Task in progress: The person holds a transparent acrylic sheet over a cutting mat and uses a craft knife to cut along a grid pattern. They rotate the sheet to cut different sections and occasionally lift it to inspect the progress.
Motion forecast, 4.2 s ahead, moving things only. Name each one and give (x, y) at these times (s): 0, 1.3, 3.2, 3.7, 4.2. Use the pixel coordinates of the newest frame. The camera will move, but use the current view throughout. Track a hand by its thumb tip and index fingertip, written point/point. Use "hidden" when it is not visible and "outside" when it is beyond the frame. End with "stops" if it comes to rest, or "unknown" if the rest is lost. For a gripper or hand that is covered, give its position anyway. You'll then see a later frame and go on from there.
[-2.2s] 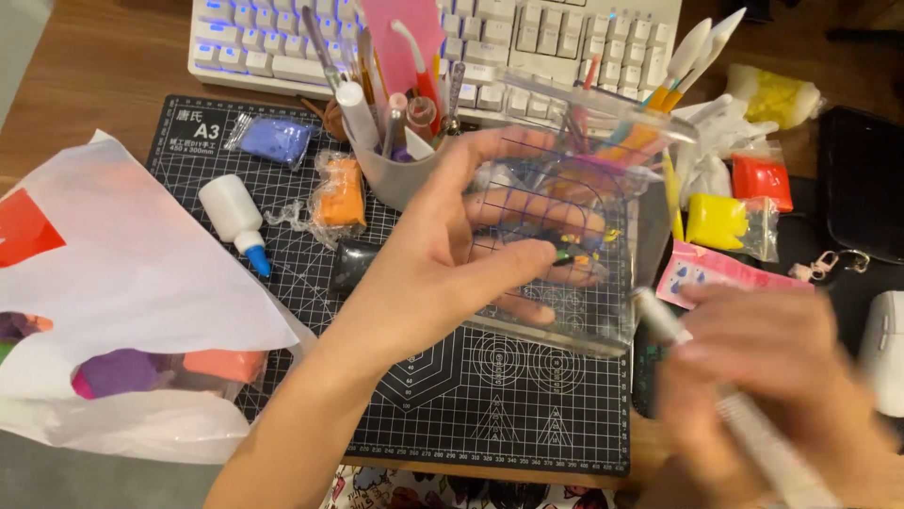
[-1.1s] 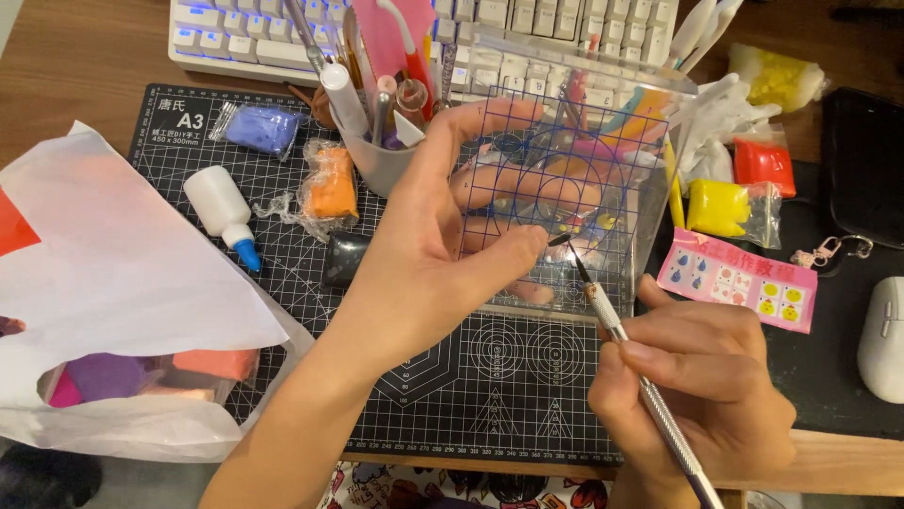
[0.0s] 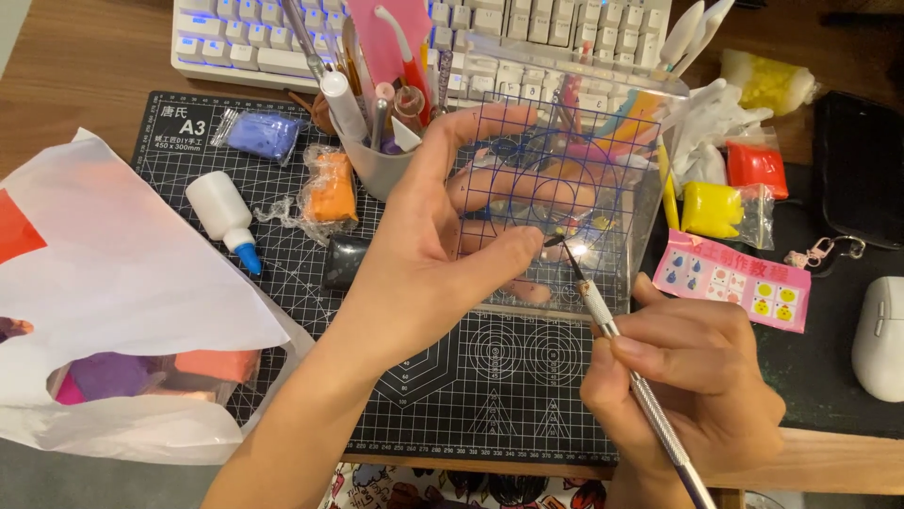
transparent acrylic sheet with grid: (555, 184) (556, 184) (548, 206) (542, 208) (548, 196)
silver craft knife: (633, 376) (653, 375) (645, 363) (619, 278) (608, 239)
left hand: (541, 235)/(521, 126) (541, 231)/(530, 125) (543, 231)/(527, 127) (543, 198)/(527, 115) (551, 192)/(538, 112)
right hand: (597, 329)/(622, 351) (618, 333)/(652, 344) (619, 339)/(647, 350) unknown

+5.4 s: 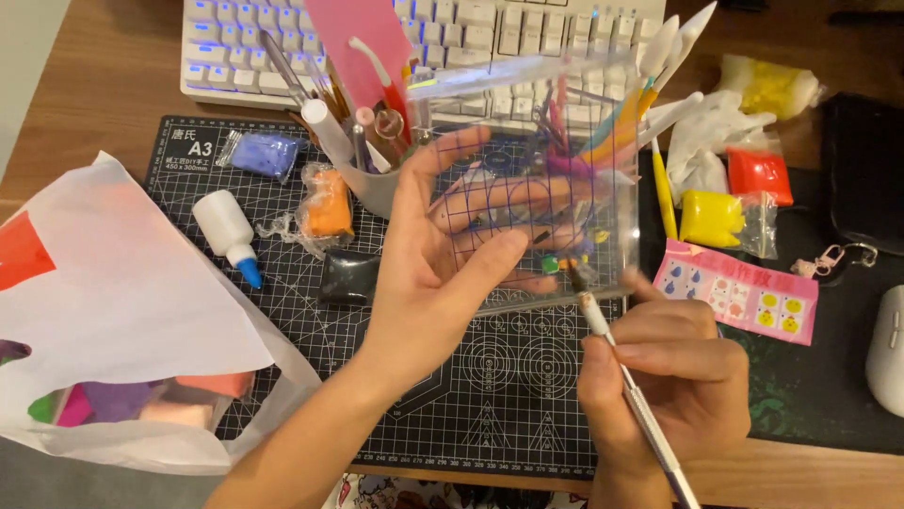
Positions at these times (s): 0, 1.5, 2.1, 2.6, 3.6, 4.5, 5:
transparent acrylic sheet with grid: (525, 191) (486, 206) stops
silver craft knife: (629, 389) (566, 395) (562, 396) (561, 401) (560, 405) stops
tiny black clay piece: (541, 236) (536, 254) (536, 254) (533, 257) stops
left hand: (520, 238)/(485, 141) (516, 256)/(475, 167) (517, 259)/(467, 169) (515, 266)/(466, 167) (510, 266)/(465, 170) stops
right hand: (592, 344)/(631, 354) (548, 362)/(581, 380) (544, 369)/(577, 383) (546, 371)/(577, 388) (544, 374)/(575, 391) (538, 372)/(570, 390) (537, 375)/(570, 394)

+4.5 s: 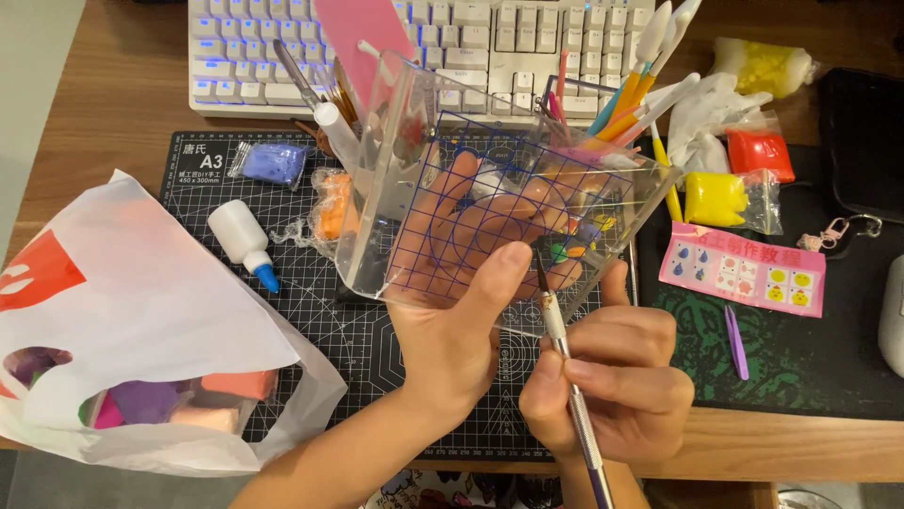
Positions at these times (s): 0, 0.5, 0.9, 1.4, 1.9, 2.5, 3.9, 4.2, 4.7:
silver craft knife: (572, 386) (573, 388) (573, 389) (570, 393) (668, 395) (754, 360) (745, 344) stops
tiny black clay piece: (538, 246) (539, 246) (539, 247) hidden hidden (548, 264) (555, 272) stops
left hand: (516, 247)/(467, 168) (515, 250)/(468, 167) (518, 250)/(469, 167) (520, 243)/(466, 161) (525, 251)/(481, 152) (533, 274)/(507, 163) (537, 277)/(520, 177) (537, 276)/(517, 177) (539, 278)/(526, 174)
right hand: (552, 354)/(585, 369) (552, 357)/(586, 373) (551, 358)/(587, 375) (547, 361)/(578, 375) (625, 366)/(651, 355) (671, 344)/(689, 334) (659, 330)/(676, 324) stops

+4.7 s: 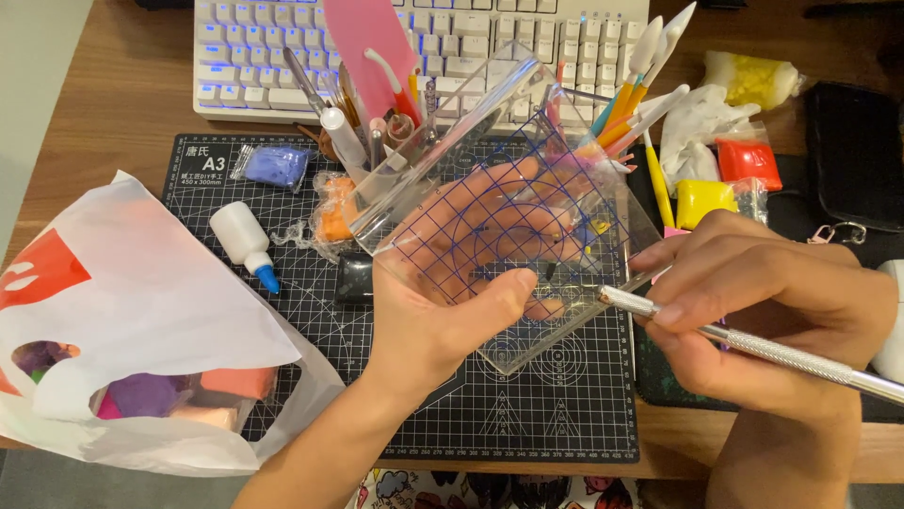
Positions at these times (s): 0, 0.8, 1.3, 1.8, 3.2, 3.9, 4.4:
silver craft knife: (732, 338) (730, 340) (729, 339) (726, 335) (665, 384) (603, 403) (596, 403)
left hand: (535, 277)/(523, 177) (533, 275)/(517, 180) (532, 273)/(516, 181) (531, 269)/(514, 177) (524, 267)/(494, 168) (534, 265)/(487, 165) (533, 264)/(485, 165)
right hand: (650, 322)/(667, 321) (648, 325)/(665, 323) (646, 323)/(662, 320) (642, 316)/(661, 318) (618, 349)/(657, 345) (570, 353)/(597, 373) (566, 354)/(592, 378)

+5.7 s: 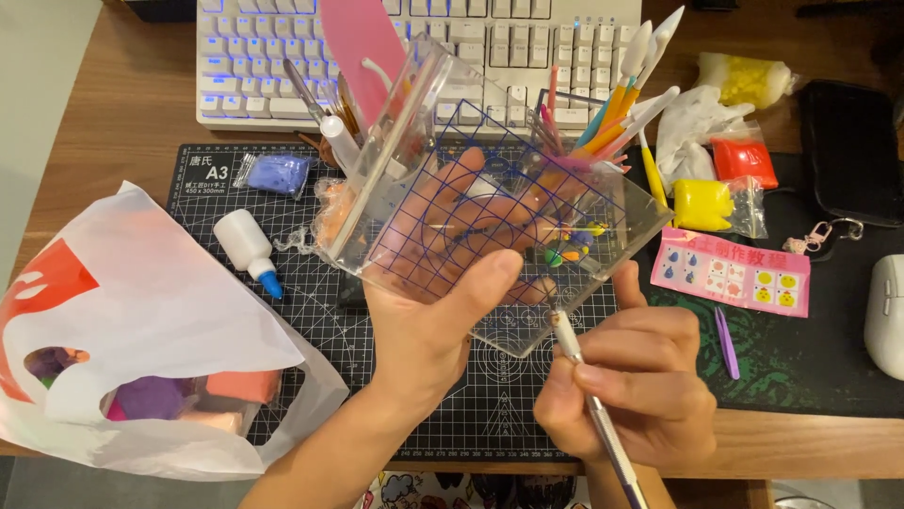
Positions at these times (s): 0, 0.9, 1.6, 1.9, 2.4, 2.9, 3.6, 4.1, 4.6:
silver craft knife: (593, 403) (584, 403) (585, 395) (586, 395) (587, 395) (586, 395) (581, 395) (578, 392) (579, 387)
left hand: (509, 257)/(471, 166) (512, 247)/(467, 167) (509, 245)/(466, 169) (521, 256)/(469, 173) (519, 260)/(470, 170) (523, 260)/(471, 169) (521, 256)/(467, 169) (519, 256)/(467, 168) (490, 244)/(459, 167)
right hand: (561, 360)/(590, 375) (548, 360)/(577, 370) (552, 353)/(579, 366) (558, 351)/(582, 366) (558, 352)/(583, 364) (556, 353)/(581, 367) (554, 345)/(577, 365) (552, 343)/(575, 362) (545, 347)/(573, 363)

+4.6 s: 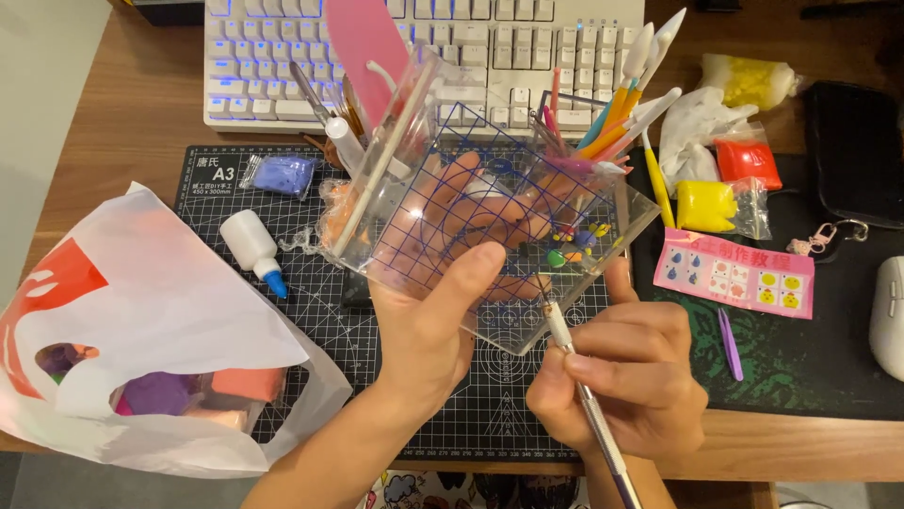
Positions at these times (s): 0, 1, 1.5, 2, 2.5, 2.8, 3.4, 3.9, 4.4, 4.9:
transparent acrylic sheet with grid: (483, 202) (522, 271) outside outside outside outside outside outside outside outside
silver craft knife: (583, 392) (711, 368) (772, 435) outside outside outside outside outside outside outside
tiny black clay piece: hidden hidden (593, 487) outside outside outside outside hidden hidden hidden
left hand: (495, 248)/(464, 171) (567, 426)/(481, 224) (523, 494)/(580, 443) outside/(591, 502) outside outside outside outside outside outside
right hand: (550, 351)/(577, 367) (646, 339)/(694, 296) (642, 422)/(627, 389) outside/(897, 442) outside outside outside outside outside outside

